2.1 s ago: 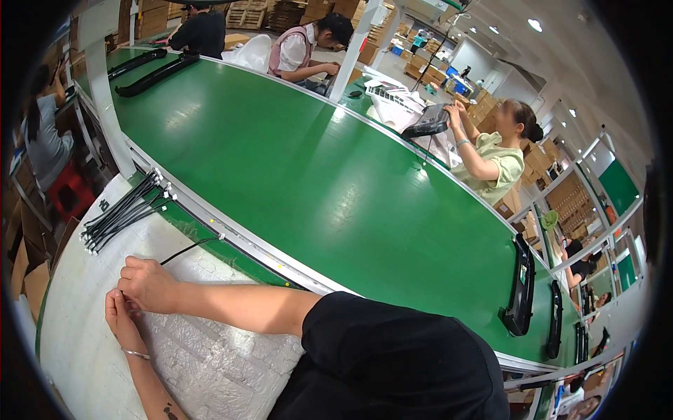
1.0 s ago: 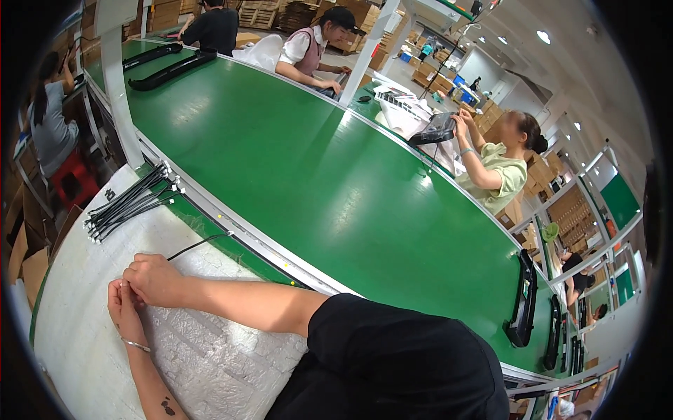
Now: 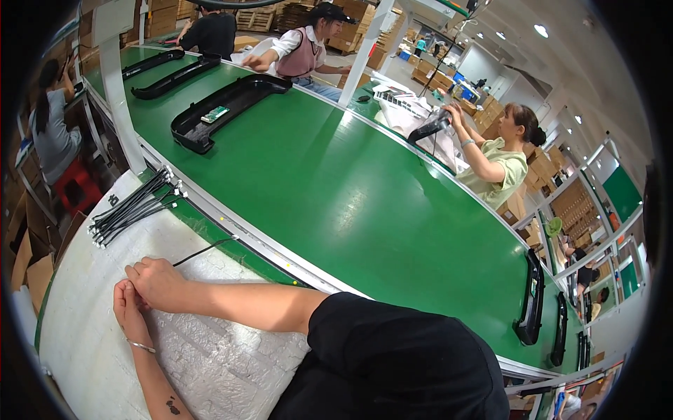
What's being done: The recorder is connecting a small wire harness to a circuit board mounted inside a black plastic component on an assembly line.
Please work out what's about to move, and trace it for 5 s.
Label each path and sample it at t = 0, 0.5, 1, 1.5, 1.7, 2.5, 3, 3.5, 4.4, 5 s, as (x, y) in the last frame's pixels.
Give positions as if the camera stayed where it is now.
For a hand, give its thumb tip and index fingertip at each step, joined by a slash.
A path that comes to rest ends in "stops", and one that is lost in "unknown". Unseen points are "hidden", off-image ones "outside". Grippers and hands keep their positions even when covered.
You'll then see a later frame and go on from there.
black plastic housing with circuit board: (229, 105) (225, 107) (239, 106) (169, 313) (182, 360) (174, 377) (174, 377) (179, 375) (186, 385) (184, 385)
black wire harness with white connectors: (181, 261) (212, 256) (256, 248) (315, 236) (281, 230) (255, 268) (241, 291) (251, 282) (257, 288) (255, 289)
left hand: (125, 281)/(134, 283) (141, 274)/(144, 275) (143, 268)/(150, 274) outside (249, 398)/(242, 390) (199, 356)/(213, 367) (183, 361)/(177, 355) (200, 380)/(159, 337) (197, 382)/(164, 345) (197, 381)/(164, 344)
right hand: (143, 291)/(140, 281) (176, 141)/(185, 134) (199, 138)/(211, 133) (303, 315)/(304, 300) (268, 297)/(257, 286) (227, 358)/(227, 353) (226, 317)/(223, 312) (225, 321)/(224, 319) (233, 325)/(230, 325) (232, 324)/(226, 323)

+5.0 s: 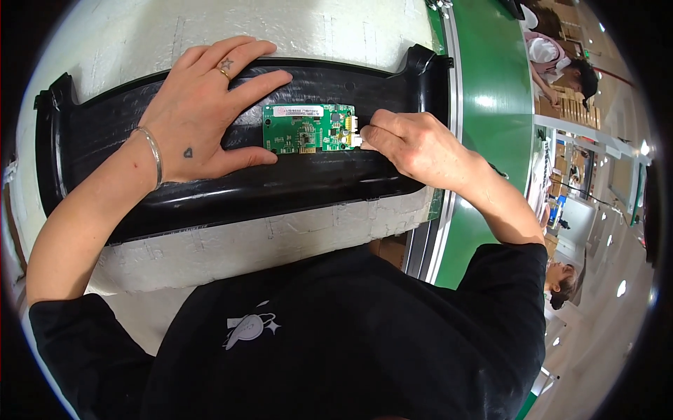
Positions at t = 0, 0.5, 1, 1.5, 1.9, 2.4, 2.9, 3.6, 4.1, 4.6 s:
black plastic housing with circuit board: (246, 142) (416, 183) (520, 113) (583, 211) stops
black wire harness with white connectors: (436, 149) (437, 151) (515, 214) (527, 209) (527, 209) hidden hidden hidden hidden hidden
left hand: (252, 148)/(282, 73) (243, 144)/(266, 82) (352, 134)/(391, 89) (367, 58)/(371, 19) (376, 33)/(372, 10) outside outside outside outside outside
right hand: (378, 142)/(378, 136) (329, 204)/(340, 181) (486, 157)/(494, 164) (484, 44)/(498, 40) outside outside outside outside outside outside

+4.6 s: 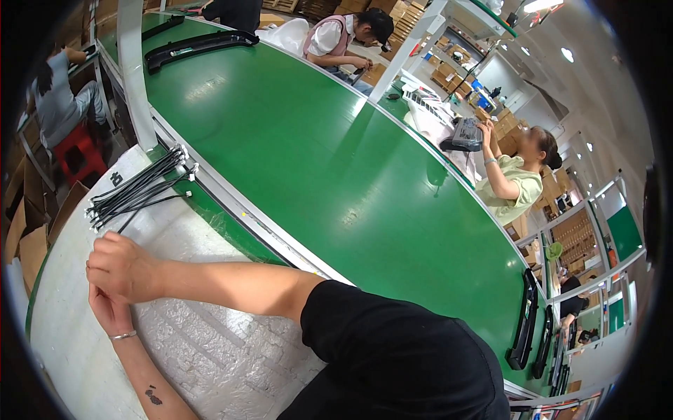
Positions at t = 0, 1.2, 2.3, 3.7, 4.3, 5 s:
black plastic housing with circuit board: hidden hidden (266, 97) (289, 106) (289, 235) outside
black wire harness with white connectors: (124, 227) (117, 239) (100, 235) hidden hidden (289, 379)
left hand: (91, 269)/(95, 258) (95, 266)/(102, 248) (98, 268)/(105, 256) (119, 252)/(121, 244) (133, 281)/(136, 271) (231, 391)/(247, 387)
right hand: (105, 288)/(102, 276) (97, 259)/(103, 256) (100, 271)/(108, 268) (246, 111)/(253, 110) (329, 266)/(336, 248) (244, 360)/(237, 357)

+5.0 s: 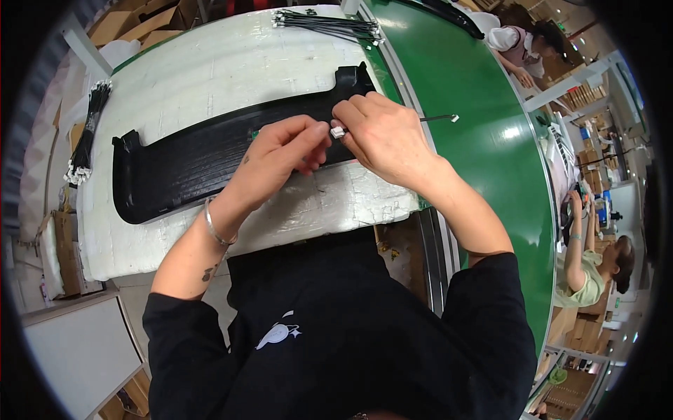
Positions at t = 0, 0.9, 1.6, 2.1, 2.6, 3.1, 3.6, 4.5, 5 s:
black plastic housing with circuit board: (237, 149) (249, 145) (242, 149) (254, 131) (409, 71) (503, 98) stops
black wire harness with white connectors: (400, 122) (388, 117) (380, 120) (395, 106) (511, 146) (536, 167) stops
black wire harness with white connectors: hidden hidden hidden hidden hidden hidden (326, 33) (319, 21) (299, 39)
left hand: (324, 126)/(328, 148) (277, 158)/(288, 116) (280, 158)/(286, 118) (272, 158)/(283, 109) (309, 139)/(338, 96) (341, 145)/(345, 116) (345, 116)/(343, 106) (256, 40)/(276, 46) (244, 45)/(260, 51)
right hand: (347, 131)/(348, 120) (338, 135)/(336, 132) (338, 140)/(341, 137) (323, 145)/(323, 135) (420, 142)/(436, 141) (458, 81)/(471, 70) (310, 39)/(312, 30) (318, 31)/(307, 21) (303, 44)/(302, 36)

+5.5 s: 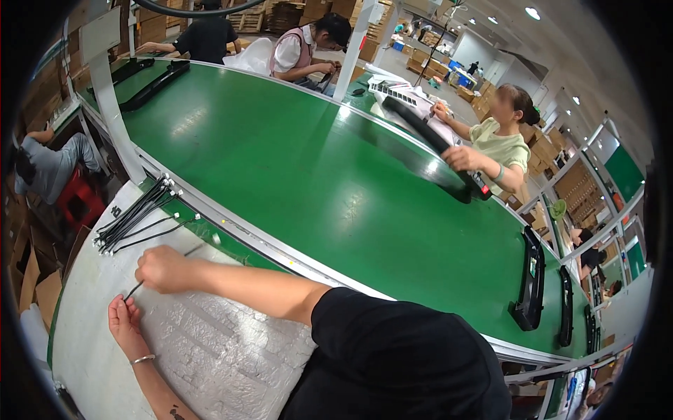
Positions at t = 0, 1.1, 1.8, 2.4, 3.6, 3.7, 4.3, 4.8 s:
black plastic housing with circuit board: hidden hidden (273, 47) (184, 124) (171, 340) (188, 382) (184, 398) (184, 398)
black wire harness with white connectors: (166, 267) (202, 237) (182, 265) (184, 167) hidden hidden (261, 407) (235, 386)
left hand: (118, 299)/(121, 296) (146, 300)/(147, 299) (136, 299)/(139, 291) (152, 299)/(145, 291) unknown
right hand: (147, 286)/(150, 284) (162, 245)/(156, 239) (151, 300)/(145, 293) (163, 161)/(164, 160) (322, 308)/(316, 304) (291, 311)/(278, 309) (232, 337)/(221, 334) (216, 352)/(213, 352)

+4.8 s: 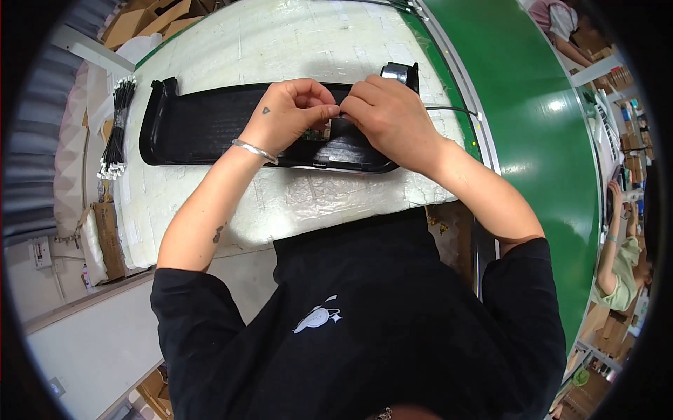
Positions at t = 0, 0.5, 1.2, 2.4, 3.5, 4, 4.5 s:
black plastic housing with circuit board: (276, 126) (274, 126) (268, 118) (541, 87) stops
black wire harness with white connectors: (415, 108) (399, 108) (386, 100) (582, 176) stops
left hand: (334, 106)/(332, 104) (278, 146)/(300, 82) (281, 152)/(308, 81) (380, 106)/(381, 78) (313, 35)/(323, 39) (314, 44)/(323, 49) (261, 32)/(260, 28)
right hand: (358, 116)/(357, 112) (358, 135)/(354, 131) (343, 131)/(345, 126) (523, 82)/(531, 70) (331, 35)/(334, 36) (327, 46)/(326, 43) (328, 46)/(329, 44)

